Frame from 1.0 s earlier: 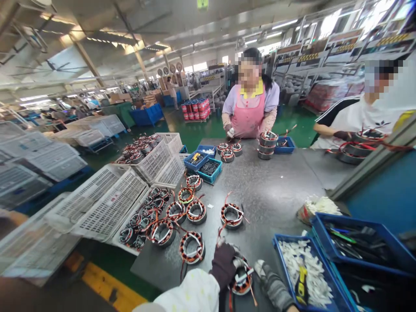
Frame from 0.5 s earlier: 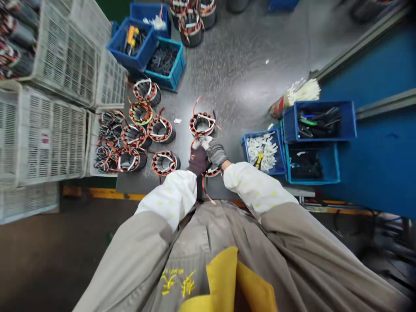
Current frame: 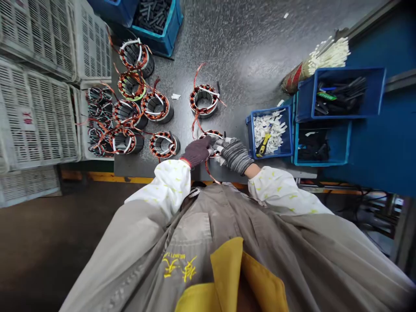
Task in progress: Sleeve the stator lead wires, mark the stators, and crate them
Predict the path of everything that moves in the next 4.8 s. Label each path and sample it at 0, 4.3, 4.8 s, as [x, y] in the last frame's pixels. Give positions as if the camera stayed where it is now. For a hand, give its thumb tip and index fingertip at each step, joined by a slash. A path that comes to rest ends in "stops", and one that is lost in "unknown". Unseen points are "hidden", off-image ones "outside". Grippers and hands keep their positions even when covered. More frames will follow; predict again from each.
copper-wound stator with lead wires: [213, 146] hidden [165, 133]
copper-wound stator with lead wires: hidden outside [220, 82]
left hand: [208, 152]/[210, 143] [259, 22]/[251, 43] [219, 114]/[218, 102]

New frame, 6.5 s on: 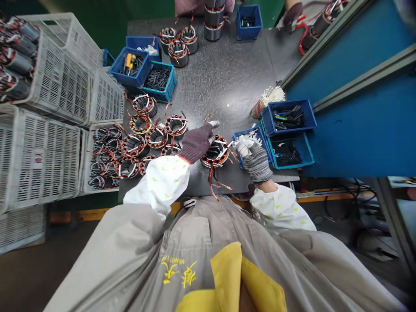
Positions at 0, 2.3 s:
left hand: [211, 139]/[214, 126] [246, 141]/[250, 135]
right hand: [238, 146]/[232, 144] [290, 155]/[289, 155]

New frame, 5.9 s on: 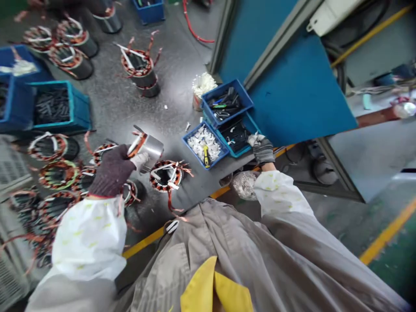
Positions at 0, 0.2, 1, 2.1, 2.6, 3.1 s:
copper-wound stator with lead wires: [146, 147] [147, 138] [152, 144] stops
copper-wound stator with lead wires: [166, 177] [166, 177] [173, 175] stops
left hand: [156, 155]/[148, 156] [169, 148]/[151, 148] [164, 170]/[163, 170] [169, 169]/[166, 168] stops

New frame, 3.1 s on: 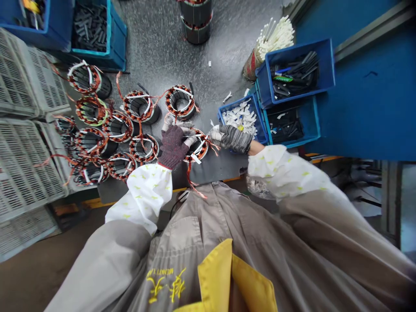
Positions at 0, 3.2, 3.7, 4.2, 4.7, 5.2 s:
right hand: [203, 135]/[208, 139] [184, 117]/[178, 113] [189, 157]/[193, 153] [220, 134]/[210, 127] [191, 132]/[190, 131] [190, 130]/[189, 126]

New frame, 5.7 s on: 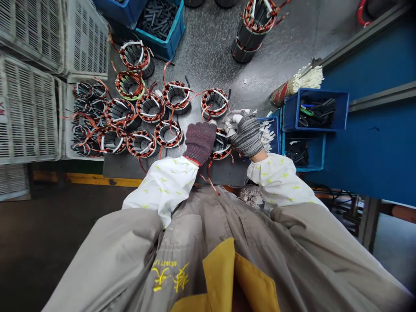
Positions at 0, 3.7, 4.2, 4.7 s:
copper-wound stator with lead wires: [218, 144] [195, 120] stops
left hand: [209, 132]/[212, 130] [214, 154]/[219, 144] [201, 147]/[200, 138] [211, 133]/[211, 127]
right hand: [225, 125]/[223, 122] [233, 150]/[226, 150] [212, 159]/[213, 160] [228, 152]/[223, 152]

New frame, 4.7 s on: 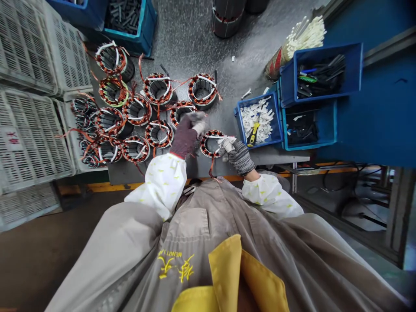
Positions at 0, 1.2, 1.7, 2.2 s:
copper-wound stator with lead wires: [213, 144] [215, 138] [229, 143] [229, 143]
left hand: [202, 125]/[201, 118] [245, 130]/[247, 123] [274, 120]/[266, 116] [257, 119]/[253, 110]

